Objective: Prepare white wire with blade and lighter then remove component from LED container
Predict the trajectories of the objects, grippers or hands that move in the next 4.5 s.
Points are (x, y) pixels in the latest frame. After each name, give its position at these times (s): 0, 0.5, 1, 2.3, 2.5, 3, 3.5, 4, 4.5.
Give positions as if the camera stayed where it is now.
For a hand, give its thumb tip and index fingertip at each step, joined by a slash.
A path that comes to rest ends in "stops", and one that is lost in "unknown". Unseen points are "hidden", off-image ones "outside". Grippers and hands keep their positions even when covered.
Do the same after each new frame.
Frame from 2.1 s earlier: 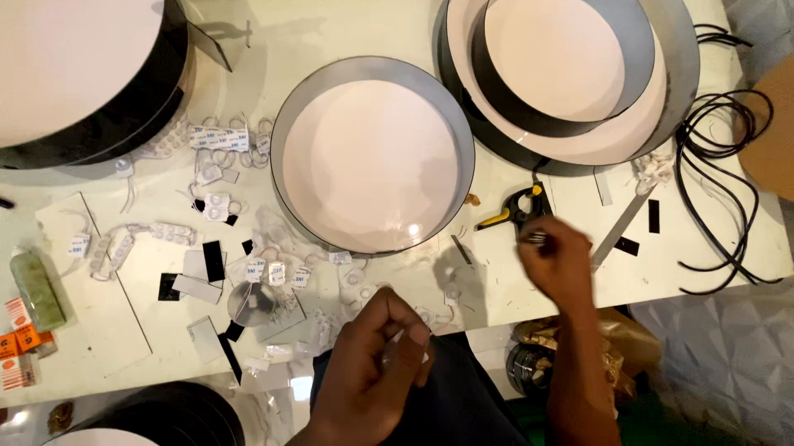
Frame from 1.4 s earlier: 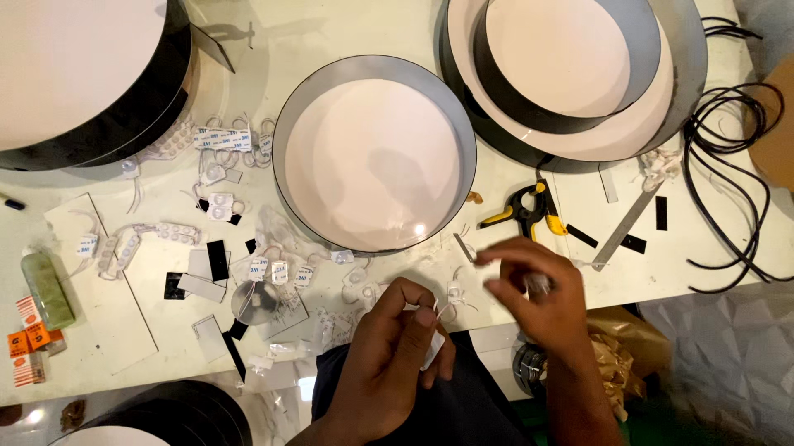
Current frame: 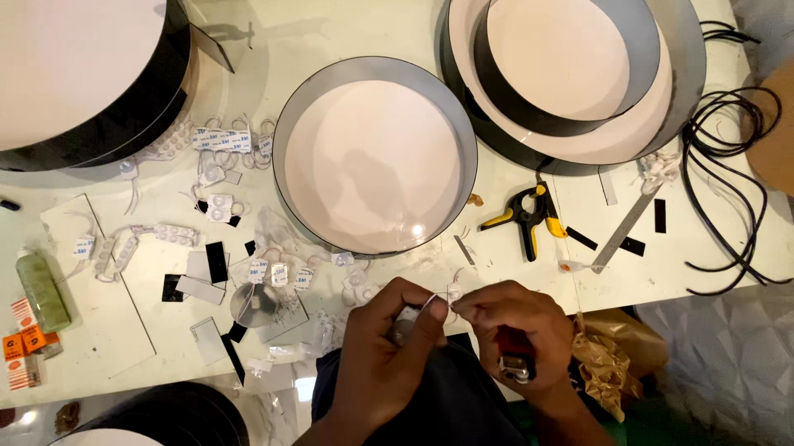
red lighter: (515, 356) (509, 353) (512, 339) (502, 335) (520, 339) (487, 354) (535, 319) (519, 336) (514, 296)
white LED module with wires: (406, 325) (398, 324) (410, 325) (407, 322) (404, 317) (403, 316) (403, 331) (417, 379) (430, 368)
left hand: (443, 303)/(439, 321) (436, 297)/(429, 330) (447, 301)/(446, 314) (445, 298)/(442, 319) (442, 293)/(434, 318) (438, 300)/(433, 320) (439, 311)/(445, 339) (456, 338)/(467, 374) (459, 332)/(469, 364)
right hand: (470, 316)/(481, 318) (445, 317)/(474, 305) (474, 307)/(474, 302) (466, 300)/(462, 311) (483, 297)/(476, 329) (456, 304)/(446, 300) (485, 292)/(476, 274) (460, 347)/(451, 348) (462, 324)/(489, 317)

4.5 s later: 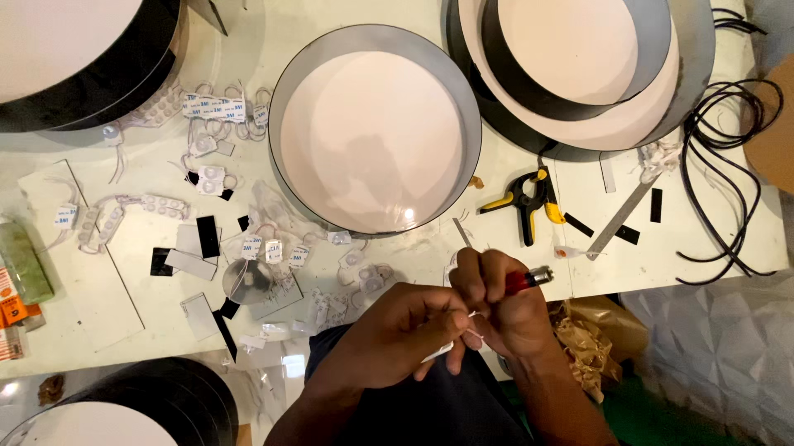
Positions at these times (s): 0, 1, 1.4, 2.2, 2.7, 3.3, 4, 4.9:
red lighter: (525, 280) (538, 260) (532, 298) (554, 272) (523, 324) (514, 328) (491, 294) (486, 279)
white LED module with wires: (437, 351) (437, 343) (440, 338) (420, 292) (426, 300) (423, 307) (423, 291) (419, 293)
left hand: (469, 315)/(477, 347) (470, 308)/(475, 340) (473, 307)/(479, 333) (464, 279)/(460, 287) (469, 287)/(459, 303) (448, 299)/(443, 309) (440, 289)/(439, 297) (422, 258)/(426, 265)
right hand: (469, 307)/(498, 301) (480, 305)/(513, 273) (483, 309)/(465, 308) (502, 256)/(495, 260) (475, 288)/(477, 278) (472, 298)/(470, 272) (465, 275)/(456, 283) (476, 275)/(476, 270)

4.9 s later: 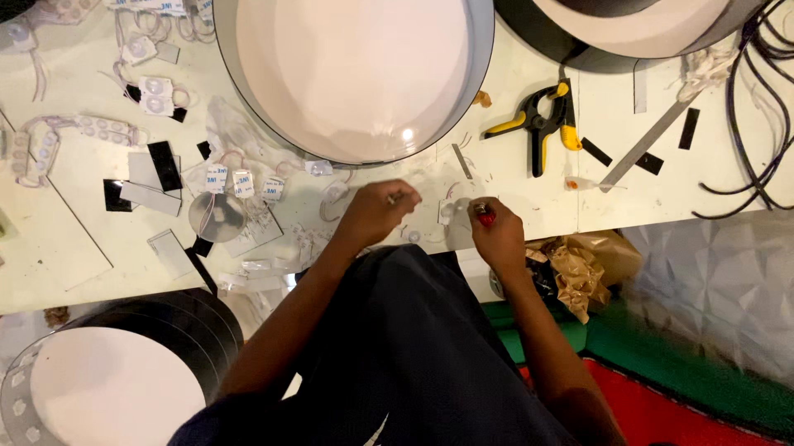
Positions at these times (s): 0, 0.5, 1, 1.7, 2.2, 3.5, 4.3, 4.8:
red lighter: (485, 214) (454, 218) (479, 210) (461, 230) (484, 241) (497, 242) (467, 260) (466, 254)
white LED module with wires: (408, 233) (415, 229) (424, 227) (406, 209) (389, 192) stops
white LED module with wires: (445, 213) (445, 213) (462, 203) (445, 221) (435, 243) (381, 246) (398, 270) (397, 271)
left hand: (411, 193)/(417, 201) (424, 172)/(428, 178) (386, 202)/(390, 197) (437, 204)/(440, 201) (442, 214)/(447, 215) (415, 223)/(417, 230) (443, 249)/(436, 252) (446, 249)/(442, 250)
right hand: (473, 211)/(474, 205) (437, 218)/(458, 208) (455, 209)/(474, 200) (433, 228)/(446, 237) (456, 243)/(454, 228) (444, 227)/(447, 227) (479, 229)/(454, 274) (485, 223)/(449, 263)

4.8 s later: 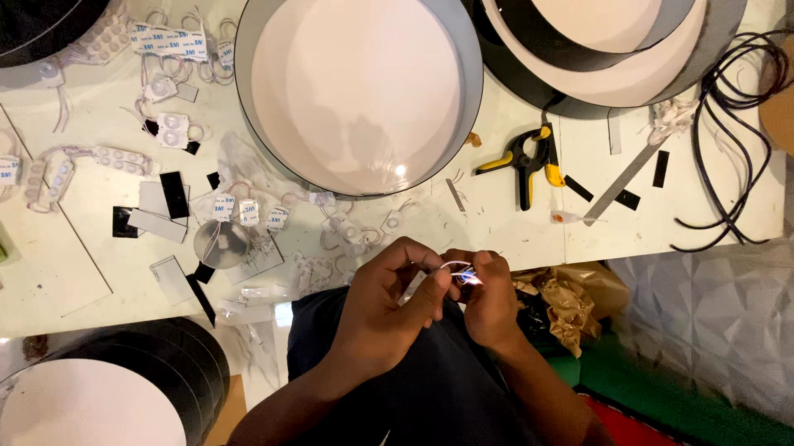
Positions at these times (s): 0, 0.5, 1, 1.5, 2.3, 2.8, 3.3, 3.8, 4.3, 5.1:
red lighter: (464, 280) (504, 271) (480, 302) (489, 276) (476, 223) (469, 279) (465, 276) (465, 270) (499, 311) (603, 196)
white LED module with wires: (413, 285) (408, 279) (412, 280) (423, 278) (395, 288) (434, 292) (428, 290) (421, 290) (420, 283) (397, 289)
left hand: (448, 272)/(444, 273) (443, 267)/(432, 267) (447, 266)/(444, 275) (451, 263)/(445, 272) (426, 267)/(424, 275) (450, 277)/(444, 287) (452, 277)/(444, 285) (440, 275)/(436, 281) (436, 272)/(431, 272) (419, 273)/(412, 284)
right hand: (481, 251)/(449, 289) (504, 279)/(460, 251) (452, 266)/(458, 261) (473, 244)/(483, 256) (458, 220)/(459, 233) (475, 257)/(455, 282) (487, 250)/(452, 295) (461, 260)/(447, 278) (457, 271)/(455, 266) (573, 172)/(582, 172)

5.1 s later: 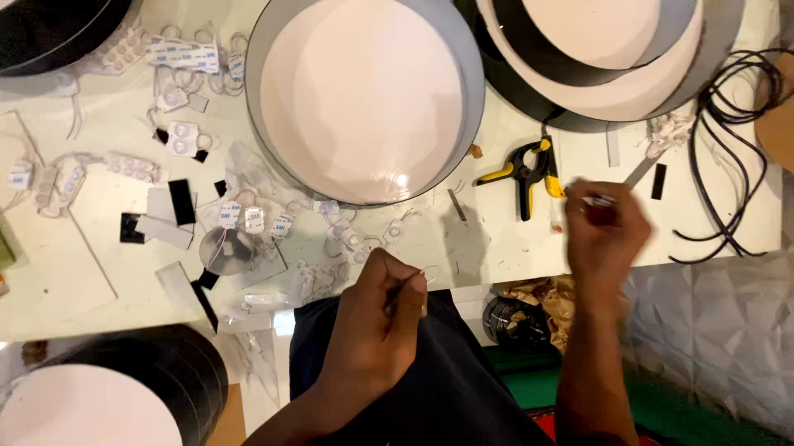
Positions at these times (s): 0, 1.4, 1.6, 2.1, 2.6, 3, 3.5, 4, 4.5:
red lighter: (600, 207) (468, 296) (468, 296) (467, 296) (470, 279) (502, 292) (561, 218) (490, 230) (473, 230)
white LED module with wires: (399, 295) (418, 325) (418, 324) (416, 323) (414, 314) (417, 304) (424, 308) (420, 322) (422, 279)
left hand: (422, 280)/(414, 290) (456, 316)/(429, 313) (454, 315)/(426, 313) (451, 311)/(425, 310) (446, 304)/(427, 304) (444, 297)/(435, 293) (433, 303)/(430, 315) (422, 277)/(421, 280) (405, 256)/(402, 257)
right hand: (571, 183)/(579, 184) (481, 271)/(460, 307) (485, 270)/(459, 305) (480, 270)/(461, 306) (487, 264)/(443, 292) (459, 283)/(451, 279) (537, 211)/(539, 203) (473, 229)/(491, 227) (472, 241)/(483, 227)

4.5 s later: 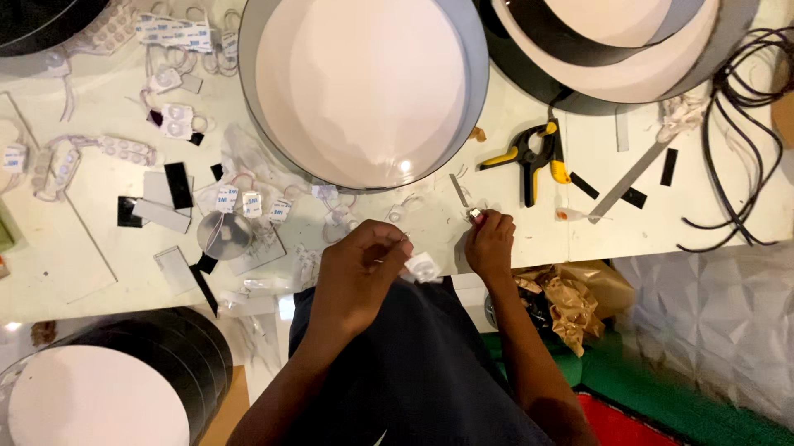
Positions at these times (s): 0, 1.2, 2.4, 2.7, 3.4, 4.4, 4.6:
white LED module with wires: (422, 266) (411, 291) (416, 268) (413, 281) (403, 279) (430, 242) (434, 280)
round silver metal container: (225, 234) (225, 234) (225, 234) (224, 254) (233, 250) stops
left hand: (405, 243)/(402, 244) (368, 241)/(372, 245) (268, 261)/(246, 248) (251, 255)/(233, 235) (267, 257)/(255, 240) (277, 255)/(229, 228) (270, 250)/(225, 226)
right hand: (475, 228)/(487, 214) (439, 242)/(438, 244) (411, 265)/(405, 260) (412, 256)/(410, 253) (400, 269)/(392, 267) (403, 240)/(422, 244) (422, 230)/(430, 240)

